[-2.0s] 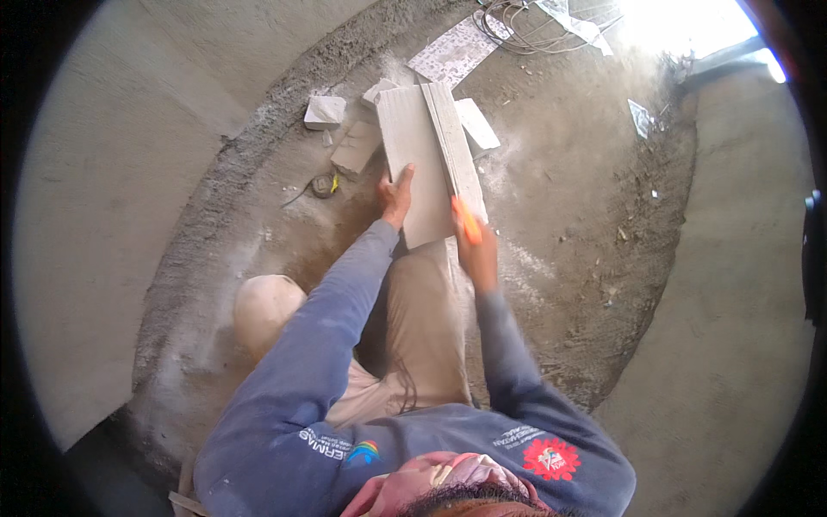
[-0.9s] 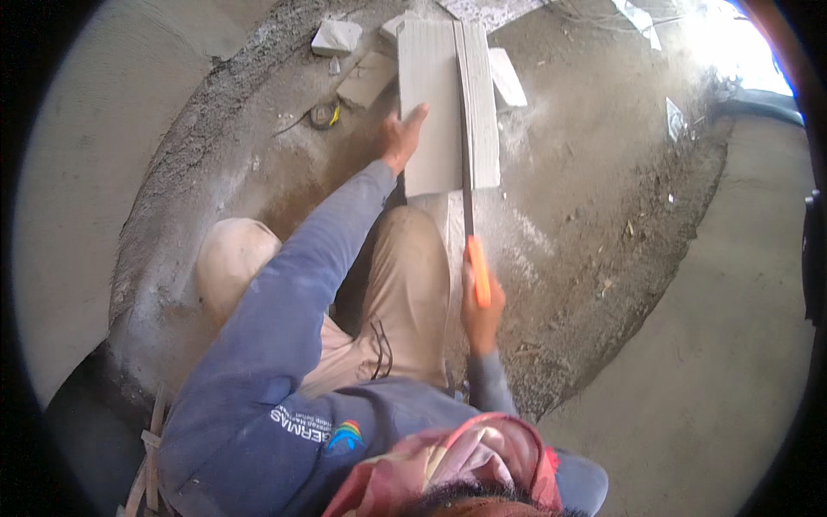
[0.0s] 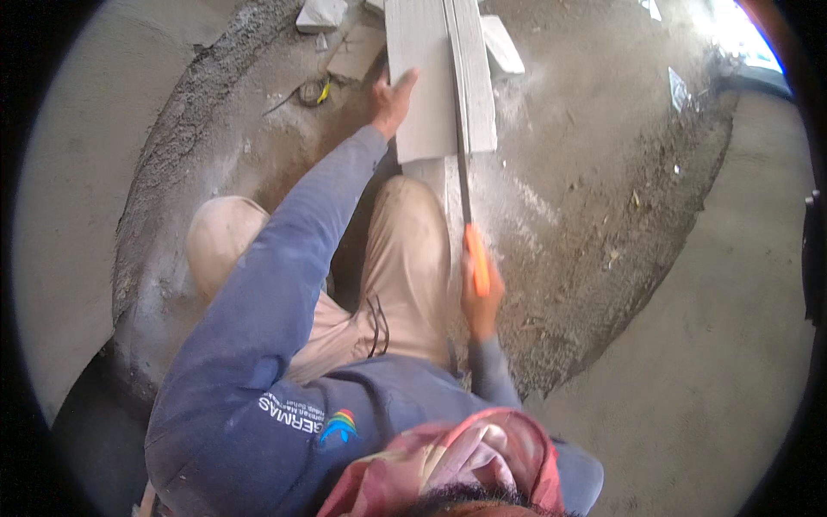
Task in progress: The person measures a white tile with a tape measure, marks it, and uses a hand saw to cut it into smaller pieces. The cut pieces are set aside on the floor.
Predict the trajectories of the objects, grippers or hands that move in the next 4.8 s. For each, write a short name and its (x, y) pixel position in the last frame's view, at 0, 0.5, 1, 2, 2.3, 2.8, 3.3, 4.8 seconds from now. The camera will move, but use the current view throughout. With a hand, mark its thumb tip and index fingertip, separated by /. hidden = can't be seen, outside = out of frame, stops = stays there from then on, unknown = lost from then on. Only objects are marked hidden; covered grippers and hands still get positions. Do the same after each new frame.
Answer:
hand saw with orange handle: (465, 194) (461, 163) (454, 194) (462, 178) (462, 210) (465, 208) (461, 161) (491, 251)
large white slab: (438, 75) (439, 77) (424, 65) (418, 68) (416, 68) (421, 70) stops
left hand: (416, 73)/(401, 69) (419, 70)/(402, 69) (403, 64)/(391, 61) (400, 56)/(379, 63) (402, 56)/(386, 67) (395, 58)/(374, 67) (404, 60)/(383, 66) (400, 64)/(389, 61)
right hand: (463, 242)/(471, 220) (459, 228)/(466, 209) (454, 253)/(464, 232) (450, 249)/(465, 229) (452, 273)/(465, 254) (450, 264)/(460, 244) (451, 235)/(466, 213) (456, 127)/(501, 89)

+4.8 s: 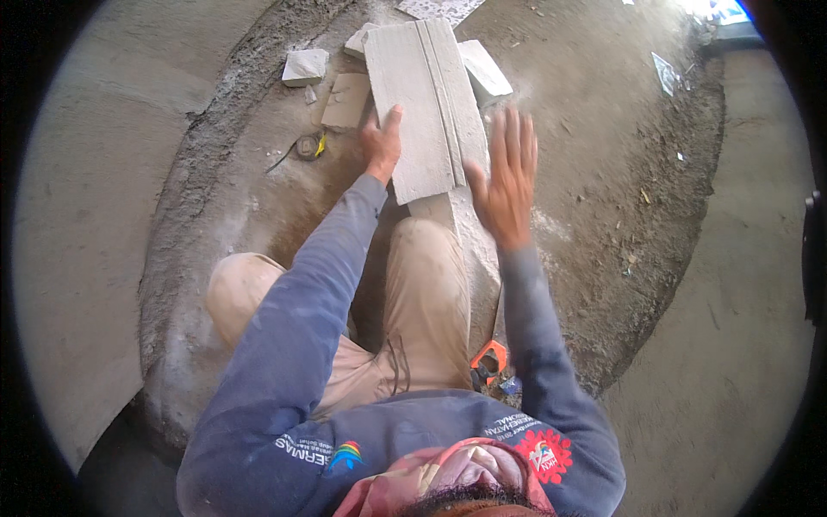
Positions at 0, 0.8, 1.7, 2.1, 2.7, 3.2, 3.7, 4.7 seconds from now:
large white slab: (423, 110) (433, 111) (442, 112) (436, 110) (442, 109) (434, 109) (435, 109) (443, 107)
small white block: (485, 71) (485, 71) (485, 71) (485, 71) (485, 71) (485, 71) (524, 104) (468, 41)
left hand: (399, 107)/(389, 104) (413, 108)/(402, 108) (425, 109)/(410, 109) (407, 107)/(396, 108) (419, 107)/(408, 110) (411, 111)/(390, 110) (409, 111)/(390, 108) (421, 108)/(406, 104)
right hand: (459, 168)/(498, 121) (417, 22)/outside (446, 17)/outside (414, 13)/outside (458, 103)/(489, 62) (493, 80)/(520, 66) (530, 116)/(547, 104) (470, 47)/(490, 11)

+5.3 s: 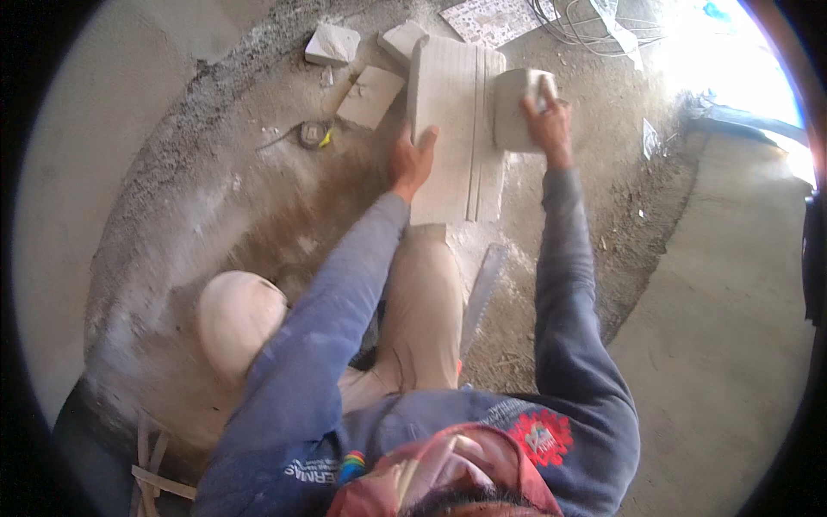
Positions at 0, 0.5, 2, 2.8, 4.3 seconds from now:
large white slab: (455, 129) (438, 124) (426, 125) stops
small white block: (522, 110) (592, 50) (536, 228) stops
grooved white offcut: hidden hidden (469, 75) (480, 76) (525, 141)
left hand: (430, 127)/(407, 114) (422, 125)/(399, 114) (417, 121)/(401, 112) (413, 120)/(396, 110) (402, 135)/(394, 135)
right hand: (514, 95)/(541, 69) (554, 61)/(570, 23) (498, 122)/(516, 114) (485, 86)/(505, 75) (509, 252)/(536, 250)

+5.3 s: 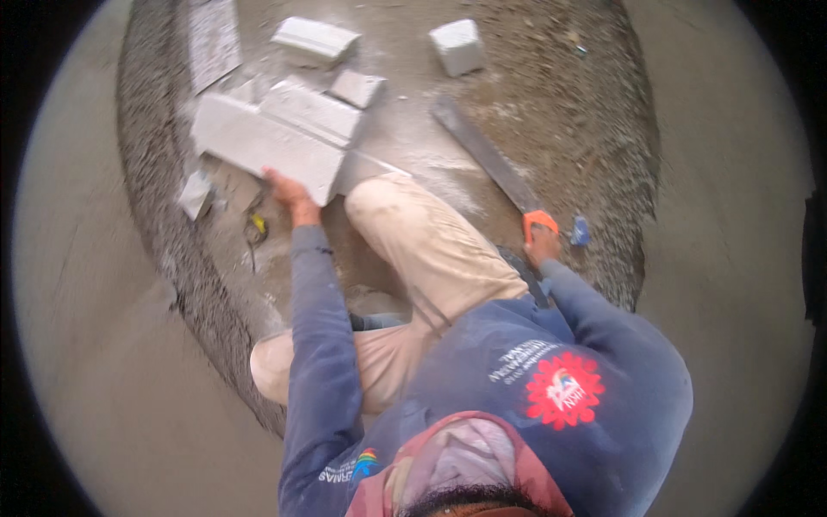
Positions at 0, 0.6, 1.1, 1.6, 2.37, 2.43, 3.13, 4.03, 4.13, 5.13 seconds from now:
hand saw with orange handle: (498, 168) (453, 169) (340, 196) (317, 159) (335, 152) (339, 159) (350, 148) (362, 157) (386, 174) (386, 164)
large white slab: (269, 145) (261, 142) (245, 148) (255, 145) (263, 150) (264, 151) (262, 145) (255, 151) (250, 154) (259, 146)
left hand: (259, 169)/(274, 167) (256, 162)/(278, 169) (255, 166)/(263, 171) (265, 162)/(275, 176) (268, 165)/(278, 184) (269, 169)/(280, 187) (266, 156)/(276, 175) (259, 164)/(269, 186) (256, 166)/(266, 188) (265, 158)/(274, 180)
right hand: (521, 242)/(529, 232) (529, 241)/(534, 236) (410, 210)/(426, 204) (389, 195)/(383, 170) (399, 200)/(390, 177) (395, 201)/(385, 177) (403, 189)/(394, 160) (409, 199)/(402, 170) (442, 222)/(434, 195) (432, 211)/(428, 185)

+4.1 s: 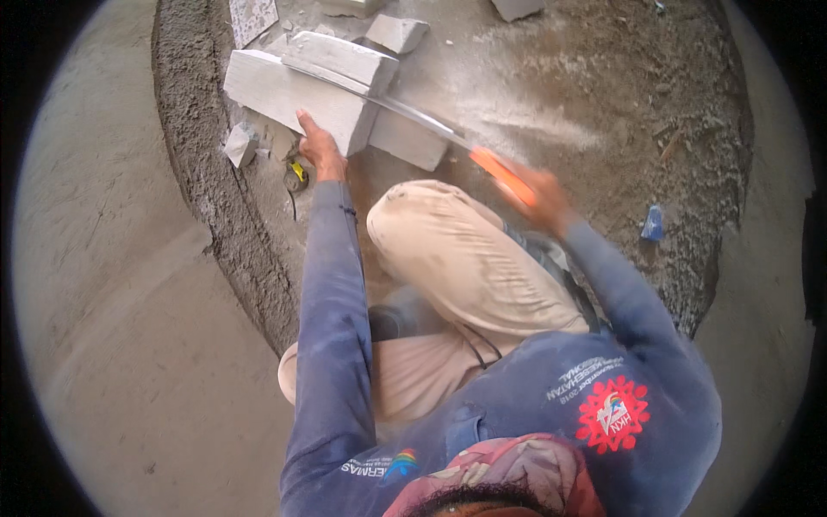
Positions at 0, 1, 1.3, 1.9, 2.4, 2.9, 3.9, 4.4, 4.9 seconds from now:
hand saw with orange handle: (424, 121) (417, 107) (435, 120) (397, 100) (400, 95) (411, 109) (397, 87) (386, 75) (417, 105)
large white slab: (297, 97) (306, 89) (304, 90) (301, 90) (302, 89) (289, 97) (295, 85) (300, 79) (298, 91)
left hand: (299, 109)/(317, 131) (308, 100)/(325, 123) (302, 100)/(326, 121) (304, 103)/(322, 125) (304, 98)/(327, 119) (303, 109)/(319, 126) (310, 101)/(329, 114) (307, 89)/(327, 113) (306, 107)/(326, 129)
right hand: (497, 189)/(490, 155) (483, 173)/(481, 141) (498, 186)/(495, 150) (468, 162)/(465, 127) (472, 149)/(468, 116) (468, 154)/(447, 129) (465, 132)/(449, 110) (456, 115)/(450, 83) (487, 155)/(483, 124)

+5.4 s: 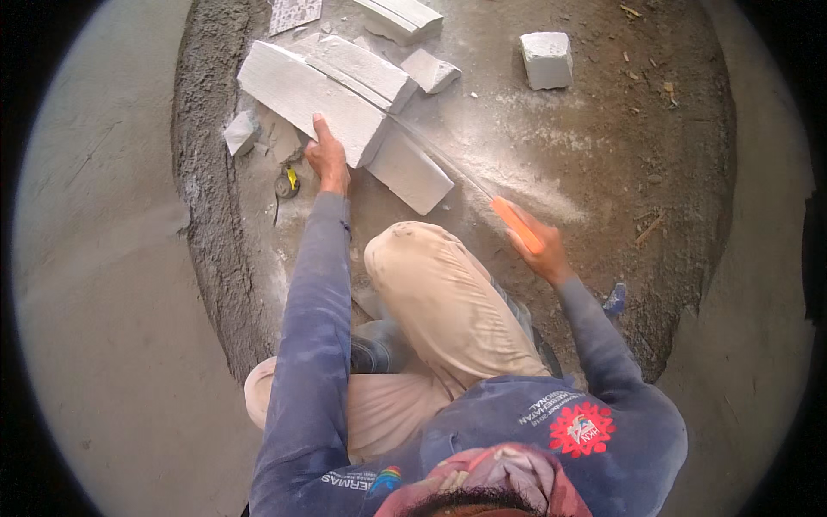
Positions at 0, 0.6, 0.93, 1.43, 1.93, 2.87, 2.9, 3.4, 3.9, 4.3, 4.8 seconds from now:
hand saw with orange handle: (452, 165) (423, 129) (447, 155) (437, 147) (427, 130) (417, 114) (415, 119) (434, 128) (438, 110) stops
large white slab: (313, 98) (318, 95) (312, 96) (316, 93) (322, 89) (326, 91) (324, 95) (318, 90) (318, 89) (322, 89) (327, 82)
left hand: (313, 110)/(326, 138) (322, 107)/(330, 138) (321, 106)/(330, 137) (323, 111)/(335, 140) (328, 106)/(339, 136) (330, 109)/(341, 136) (333, 110)/(343, 137) (327, 106)/(342, 130) (328, 103)/(343, 126) (333, 103)/(348, 127) (308, 95)/(325, 86)
right hand: (500, 223)/(500, 191) (486, 187)/(487, 155) (500, 209)/(501, 179) (480, 199)/(484, 167) (473, 183)/(473, 152) (471, 170)/(469, 140) (469, 168)/(468, 139) (488, 189)/(491, 154) (351, 60)/(351, 24) (359, 45)/(370, 18) (538, 278)/(539, 267)

